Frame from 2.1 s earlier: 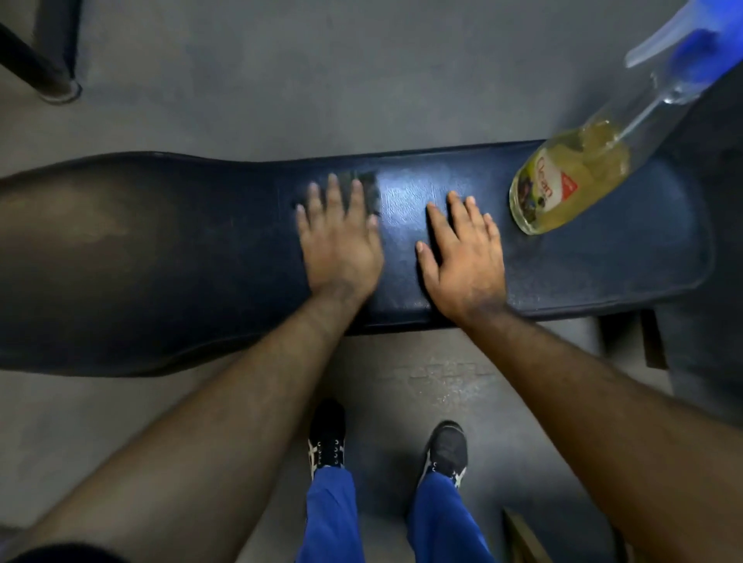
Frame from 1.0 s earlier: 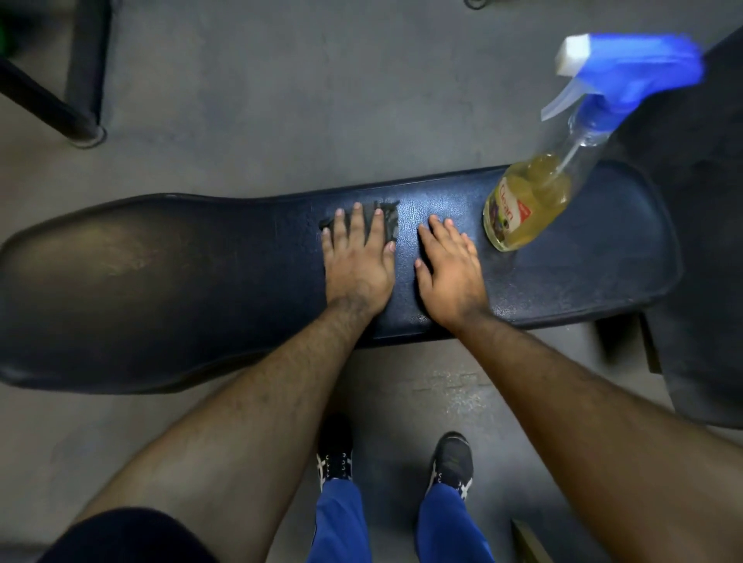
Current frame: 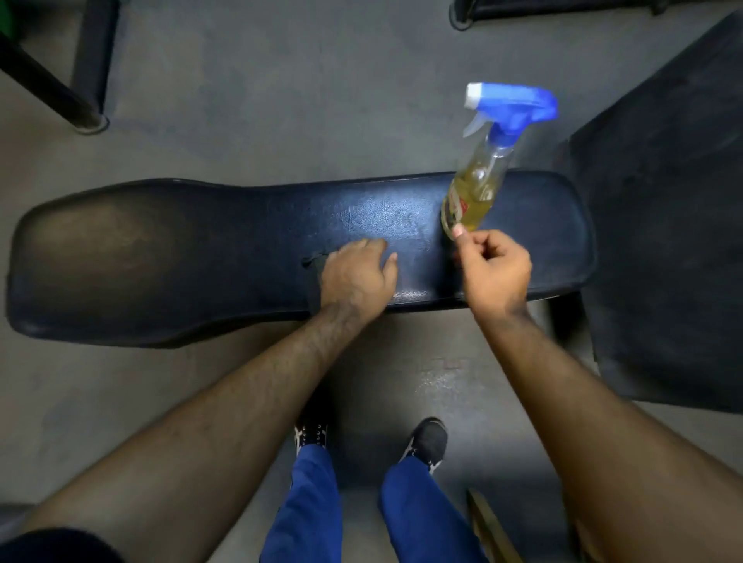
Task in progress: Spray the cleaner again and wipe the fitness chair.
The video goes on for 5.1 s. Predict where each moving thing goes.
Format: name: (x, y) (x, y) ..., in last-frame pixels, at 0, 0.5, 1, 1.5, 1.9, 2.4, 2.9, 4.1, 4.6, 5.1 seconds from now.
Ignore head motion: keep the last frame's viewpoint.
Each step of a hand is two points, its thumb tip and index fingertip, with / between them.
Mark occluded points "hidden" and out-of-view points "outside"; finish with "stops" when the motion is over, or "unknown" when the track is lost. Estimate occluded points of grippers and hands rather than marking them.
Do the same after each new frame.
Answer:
spray bottle of yellow cleaner with blue trigger: (484, 174) (474, 169) (406, 181) (401, 272) (444, 283) (514, 276) (590, 279) (518, 357) (448, 366) (448, 325)
dark grey cloth: (323, 274) (338, 282) (338, 282) (338, 282) (338, 282) (338, 282) (338, 282) (338, 282) (336, 283) (350, 276)
left hand: (390, 256)/(380, 254) (408, 218)/(409, 200) (325, 207)/(324, 185) (340, 241)/(314, 210) (388, 237)/(375, 208) (461, 232)/(442, 201) (521, 242)/(493, 212) (445, 261)/(433, 230) (377, 265)/(359, 237) (378, 264)/(364, 230)
right hand: (460, 225)/(462, 250) (461, 138)/(480, 165) (365, 143)/(362, 135) (346, 213)/(365, 221) (400, 214)/(414, 222) (476, 212)/(490, 220) (564, 206)/(576, 223) (491, 296)/(502, 309) (416, 299)/(425, 311) (418, 250)/(430, 268)

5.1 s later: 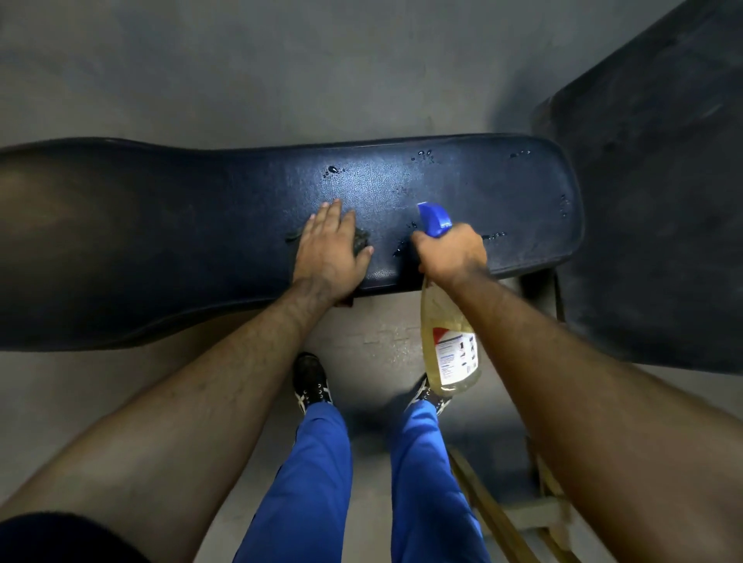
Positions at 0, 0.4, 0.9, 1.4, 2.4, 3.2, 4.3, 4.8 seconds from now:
spray bottle of yellow cleaner with blue trigger: (445, 308) (393, 252) (238, 115) (248, 103) (242, 110) stops
dark grey cloth: (337, 258) (328, 272) (305, 260) (305, 260) (298, 265) (359, 228) (359, 152) (361, 193)
left hand: (369, 244)/(350, 205) (354, 263)/(355, 233) (255, 159)/(239, 134) (257, 172)/(239, 150) (268, 250)/(269, 236) (300, 267)/(297, 237) (332, 232)/(313, 204) (335, 235)/(315, 207)
right hand: (416, 229)/(427, 248) (347, 177)/(358, 188) (182, 83)/(192, 47) (200, 117)/(225, 41) (304, 258)/(301, 241) (352, 251)/(349, 215) (348, 166)/(336, 140) (362, 223)/(347, 194)

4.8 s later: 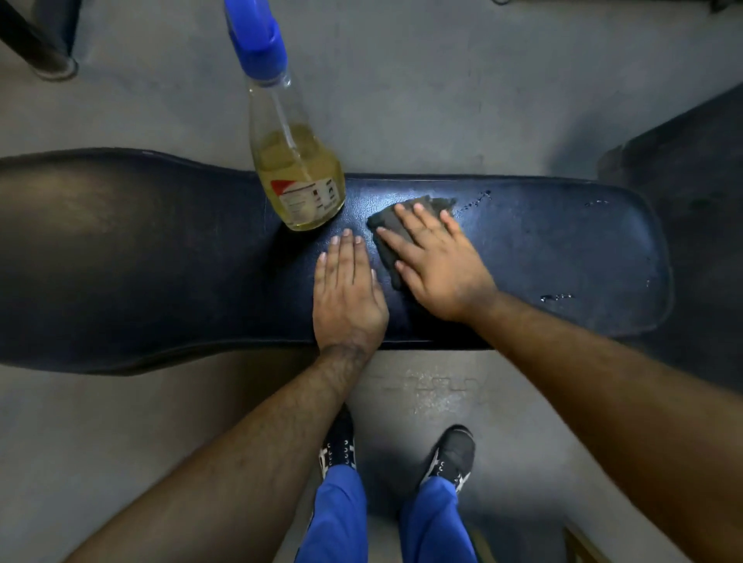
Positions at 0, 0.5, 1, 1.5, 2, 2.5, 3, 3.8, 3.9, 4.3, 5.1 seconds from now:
dark grey cloth: (406, 232) (470, 274) (493, 273) (474, 204) (549, 207) (538, 283) (600, 240) (639, 209) (597, 227) (638, 239) (617, 290)
left hand: (370, 276)/(352, 242) (384, 291)/(383, 252) (430, 250)/(425, 214) (433, 247)/(422, 212) (440, 257)/(431, 224) (484, 282)/(480, 241) (523, 252)/(515, 214) (526, 251)/(509, 214) (525, 252)/(508, 215) (547, 257)/(534, 219) (556, 254)/(542, 215)
right hand: (402, 266)/(389, 231) (428, 289)/(451, 253) (481, 293)/(477, 255) (454, 238)/(444, 206) (519, 226)/(522, 192) (531, 323)/(514, 285) (559, 262)/(554, 226) (592, 226)/(606, 194) (552, 255)/(557, 218) (599, 265)/(600, 228) (565, 317)/(567, 279)

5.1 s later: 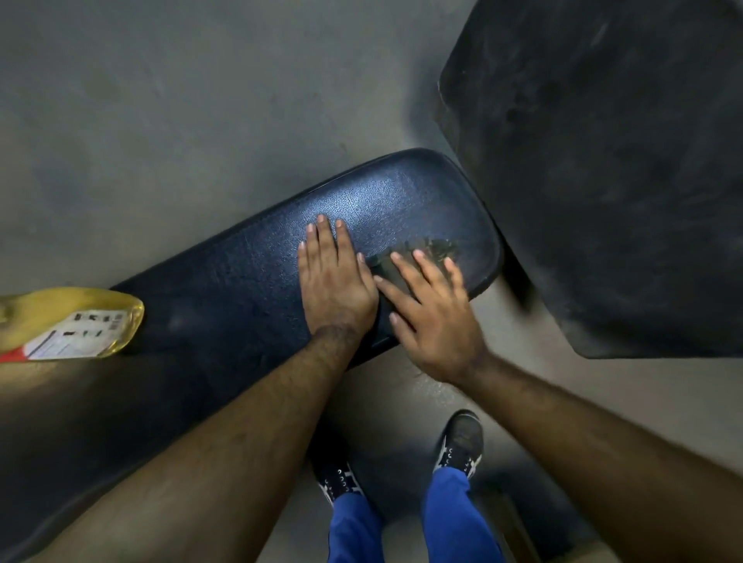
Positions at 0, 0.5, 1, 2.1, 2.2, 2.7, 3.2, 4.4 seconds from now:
spray bottle of yellow cleaner with blue trigger: (41, 325) (41, 325) (41, 325) (41, 325) (41, 325) (41, 325) (41, 325) (7, 287)
dark grey cloth: (416, 269) (443, 184) (323, 213) (320, 301) (278, 347) (272, 236) (217, 288) (180, 316)
left hand: (358, 256)/(334, 222) (312, 274)/(293, 242) (306, 277)/(294, 246) (214, 354)/(202, 321) (204, 356)/(199, 323) (201, 356)/(178, 326) (199, 356)/(178, 327) (78, 339)/(26, 321)
right hand: (391, 313)/(379, 274) (403, 206)/(417, 167) (325, 247)/(307, 222) (283, 336)/(298, 285) (262, 401)/(253, 350) (246, 265)/(253, 225) (228, 321)/(208, 293) (161, 352)/(161, 304)

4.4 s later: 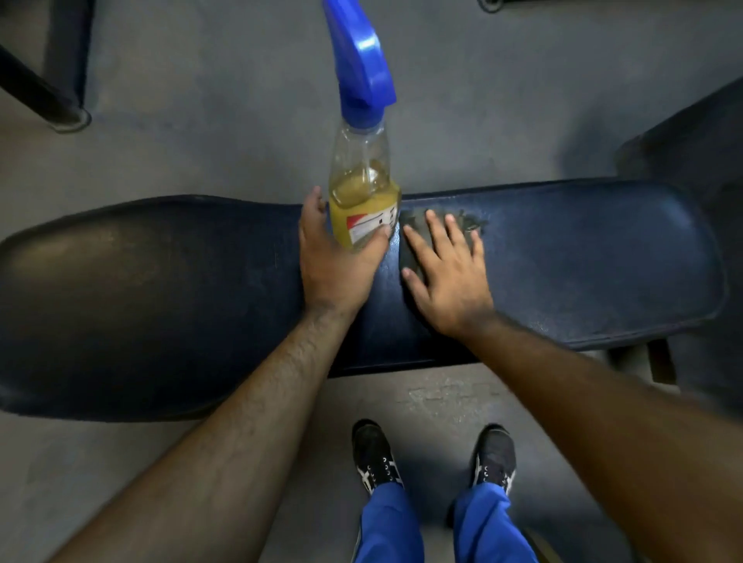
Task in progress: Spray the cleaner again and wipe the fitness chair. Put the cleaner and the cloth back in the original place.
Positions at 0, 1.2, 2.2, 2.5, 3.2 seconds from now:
spray bottle of yellow cleaner with blue trigger: (362, 157) (248, 194) hidden hidden outside
dark grey cloth: (435, 244) (395, 325) outside outside outside
left hand: (391, 227)/(337, 194) (300, 254)/(272, 241) unknown
right hand: (408, 270)/(412, 227) (383, 378)/(370, 321) outside outside outside

